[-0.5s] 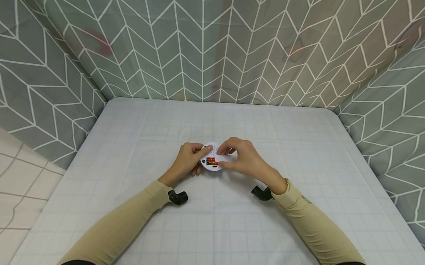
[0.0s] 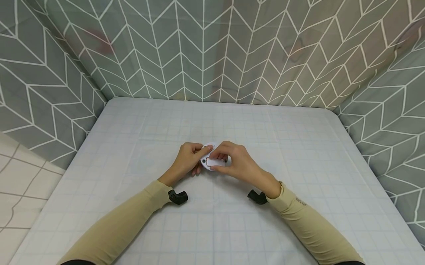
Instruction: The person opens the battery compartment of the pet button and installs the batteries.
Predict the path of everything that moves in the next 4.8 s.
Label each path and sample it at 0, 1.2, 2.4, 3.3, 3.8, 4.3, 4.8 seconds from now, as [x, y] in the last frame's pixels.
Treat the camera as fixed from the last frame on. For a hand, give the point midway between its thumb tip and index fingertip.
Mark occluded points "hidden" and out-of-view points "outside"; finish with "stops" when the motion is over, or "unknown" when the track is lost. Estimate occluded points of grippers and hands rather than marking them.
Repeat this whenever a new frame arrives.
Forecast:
right hand: [209, 165] [211, 165] [211, 160] [213, 150] [215, 151] [215, 149] [218, 153]

